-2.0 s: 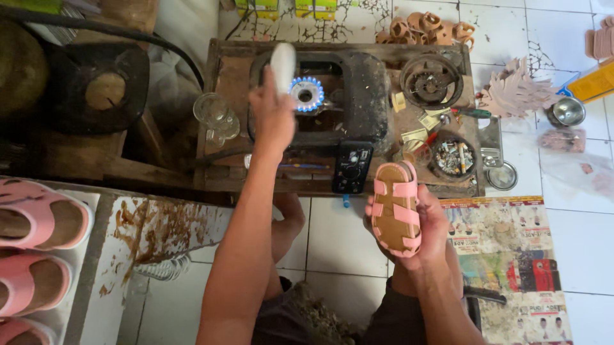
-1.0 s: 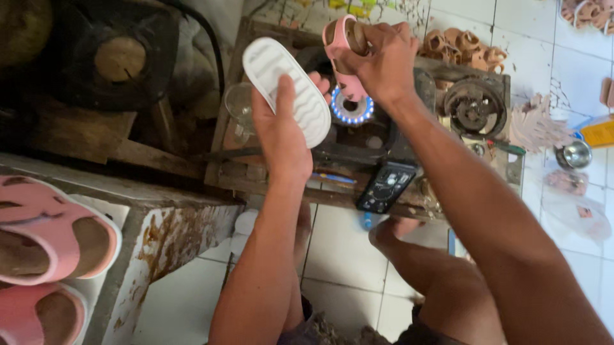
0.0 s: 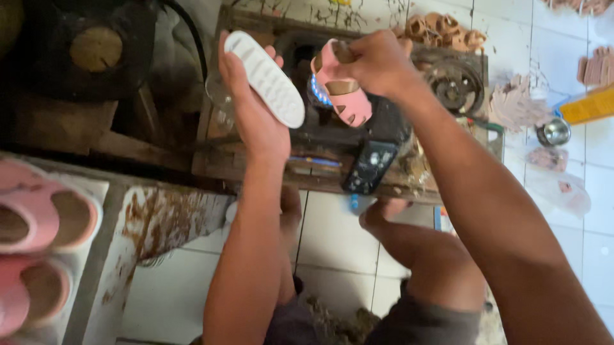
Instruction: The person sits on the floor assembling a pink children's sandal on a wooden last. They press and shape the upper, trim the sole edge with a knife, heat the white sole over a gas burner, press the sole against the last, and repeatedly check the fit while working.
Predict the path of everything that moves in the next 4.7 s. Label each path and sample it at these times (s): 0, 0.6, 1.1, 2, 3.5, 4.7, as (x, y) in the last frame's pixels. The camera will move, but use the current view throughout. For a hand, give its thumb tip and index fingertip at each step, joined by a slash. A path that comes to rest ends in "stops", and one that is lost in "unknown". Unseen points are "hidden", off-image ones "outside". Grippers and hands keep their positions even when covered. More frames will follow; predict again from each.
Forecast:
pink sandal on a wooden last: (342, 86) (439, 294) (394, 325) outside outside outside
white sandal sole: (265, 79) (365, 273) (362, 303) (371, 305) outside outside
left hand: (217, 47)/(225, 19) (334, 242)/(363, 213) (359, 308)/(372, 264) (356, 329)/(375, 288) outside/(374, 336) outside
right hand: (327, 72)/(343, 66) (471, 301)/(434, 248) outside/(422, 295) outside/(420, 324) outside outside

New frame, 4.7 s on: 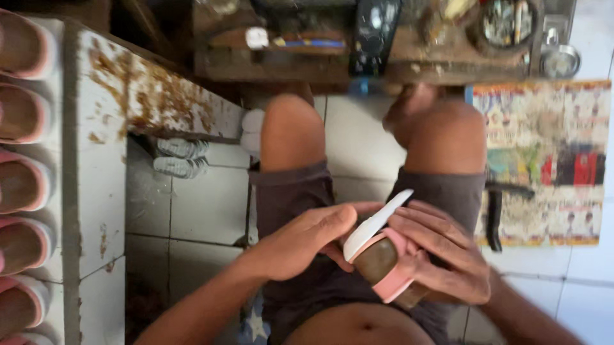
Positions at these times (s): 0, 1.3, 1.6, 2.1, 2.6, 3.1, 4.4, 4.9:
pink sandal on a wooden last: (388, 266) (383, 283) (383, 281) (382, 281) (381, 275) (366, 220) (394, 192) (427, 165)
white sandal sole: (376, 222) (381, 240) (381, 238) (379, 239) (379, 238) (395, 205) (412, 197) (434, 183)
left hand: (353, 212)/(384, 206) (354, 250)/(374, 247) (355, 249)/(373, 245) (352, 252)/(373, 248) (376, 271)/(378, 242) (364, 204)/(368, 176) (423, 204)/(440, 159) unknown
right hand: (394, 268)/(403, 255) (391, 283)/(407, 248) (391, 280)/(406, 246) (388, 279)/(402, 247) (388, 279)/(407, 233) (411, 264)/(421, 220) (417, 277)/(427, 216) unknown

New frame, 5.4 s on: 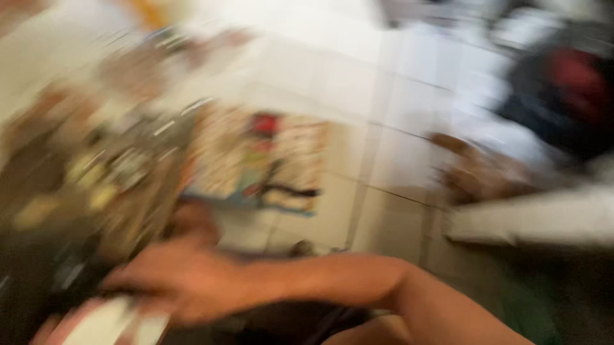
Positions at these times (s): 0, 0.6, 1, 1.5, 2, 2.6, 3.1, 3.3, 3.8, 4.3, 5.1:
pink sandal on a wooden last: (67, 328) (72, 344) (81, 335) outside outside outside (212, 326) (217, 323) (205, 335) outside outside
white sandal sole: (113, 324) outside (110, 342) (164, 332) outside outside outside outside (202, 309) (180, 322) (176, 324)
black cobbler's hammer: (278, 190) (278, 190) (278, 190) (278, 190) (278, 190) (278, 190) (278, 190) (278, 190) (278, 190) (270, 196) (272, 243)
left hand: (117, 296)/(55, 286) (111, 333)/(66, 333) (98, 335)/(75, 330) outside outside outside outside/(174, 325) outside/(186, 323) (192, 335)/(170, 308) outside/(152, 324) outside/(162, 317)
right hand: (120, 311)/(88, 277) (114, 330)/(66, 340) (123, 319)/(99, 311) outside/(189, 321) (193, 343)/(151, 334) (201, 343)/(170, 337) (223, 321)/(205, 286) (228, 324)/(206, 286) (215, 260)/(209, 243) (232, 220)/(234, 207) (217, 299)/(207, 301)

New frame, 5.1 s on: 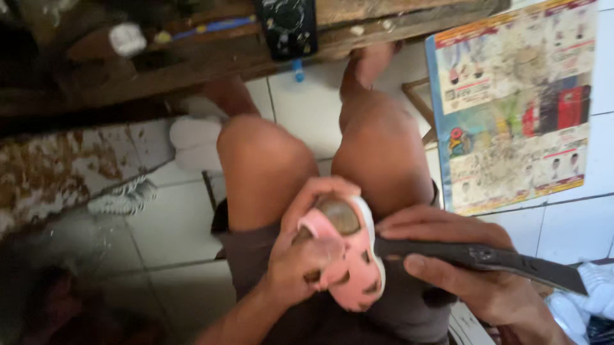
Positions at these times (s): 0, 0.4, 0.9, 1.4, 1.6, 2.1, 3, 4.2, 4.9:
pink sandal on a wooden last: (342, 253) (344, 256) (345, 258) (370, 299) outside (370, 283) (351, 284) (345, 265) (345, 263)
white sandal sole: (373, 240) (376, 245) (378, 241) (396, 259) (414, 334) (377, 260) (382, 269) (373, 240) (373, 227)
black cobbler's hammer: (475, 257) (478, 280) (479, 308) (538, 311) (496, 307) (485, 240) (483, 276) (475, 329) (478, 299)
left hand: (334, 247)/(352, 192) (329, 247)/(350, 190) (310, 234)/(332, 187) (368, 272)/(374, 230) outside/(423, 333) (389, 321)/(369, 263) (355, 261)/(363, 239) (347, 247)/(349, 228) (359, 255)/(353, 222)
right hand: (414, 262)/(394, 238) (428, 289)/(404, 263) (440, 309)/(407, 271) (503, 312)/(447, 264) (479, 307)/(419, 286) (440, 279)/(404, 255) (423, 290)/(401, 261) (416, 320)/(407, 292) (416, 299)/(397, 270)

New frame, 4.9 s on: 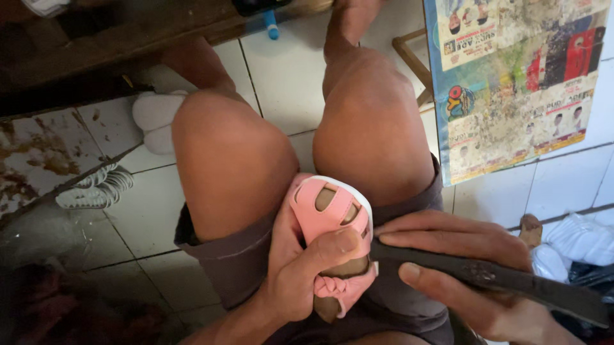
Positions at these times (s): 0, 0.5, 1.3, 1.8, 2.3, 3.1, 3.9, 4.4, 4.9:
pink sandal on a wooden last: (333, 244) (337, 246) (338, 233) (347, 246) (364, 239) (380, 250) (382, 258) (340, 258) (336, 212)
white sandal sole: (363, 201) (365, 198) (344, 194) (359, 199) (370, 208) (380, 223) (380, 228) (389, 225) (373, 181)
black cobbler's hammer: (482, 273) (487, 246) (500, 218) (512, 250) (538, 217) (543, 165) (490, 172) (501, 225) (488, 266)
left hand: (348, 235)/(339, 197) (351, 237)/(341, 199) (369, 255)/(342, 216) (375, 257)/(354, 218) (399, 264)/(365, 215) (401, 271)/(378, 223) (402, 273)/(379, 238) (345, 277)/(304, 179) (354, 188)/(329, 173)
right hand: (412, 276)/(391, 246) (422, 246)/(402, 214) (440, 227)/(410, 203) (432, 247)/(409, 209) (470, 245)/(430, 213) (454, 244)/(410, 231) (459, 267)/(417, 249) (487, 233)/(437, 199) (454, 262)/(419, 217)

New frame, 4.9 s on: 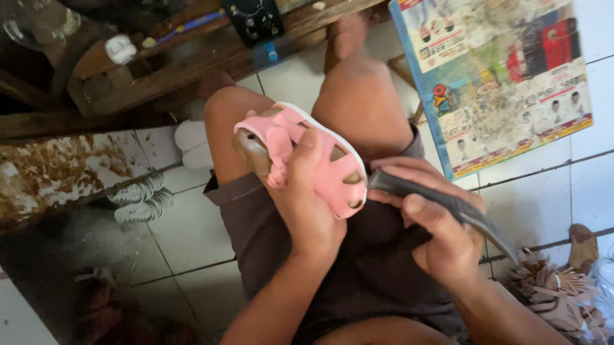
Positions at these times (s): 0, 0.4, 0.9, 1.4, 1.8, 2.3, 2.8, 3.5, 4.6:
pink sandal on a wooden last: (305, 161) (297, 165) (296, 164) (301, 173) (306, 169) (305, 192) (304, 187) (309, 190) (382, 185)
white sandal sole: (331, 134) (323, 138) (323, 137) (332, 148) (338, 137) (331, 170) (329, 158) (334, 162) (363, 146)
black cobbler's hammer: (446, 206) (451, 204) (442, 216) (453, 194) (457, 181) (447, 207) (437, 178) (442, 176) (470, 107)
left hand: (313, 136)/(300, 134) (324, 160)/(256, 127) (319, 155)/(269, 119) (336, 185)/(267, 131) (349, 186)/(283, 123) (286, 185)/(291, 135) (312, 191)/(310, 142) (317, 195)/(319, 144) (421, 244)/(383, 127)
right hand: (411, 202)/(388, 176) (398, 205)/(384, 183) (396, 212)/(382, 186) (400, 210)/(378, 192) (404, 208)/(381, 191) (399, 225)/(378, 204) (379, 204)/(359, 181) (394, 196)/(373, 180) (450, 114)/(470, 71)

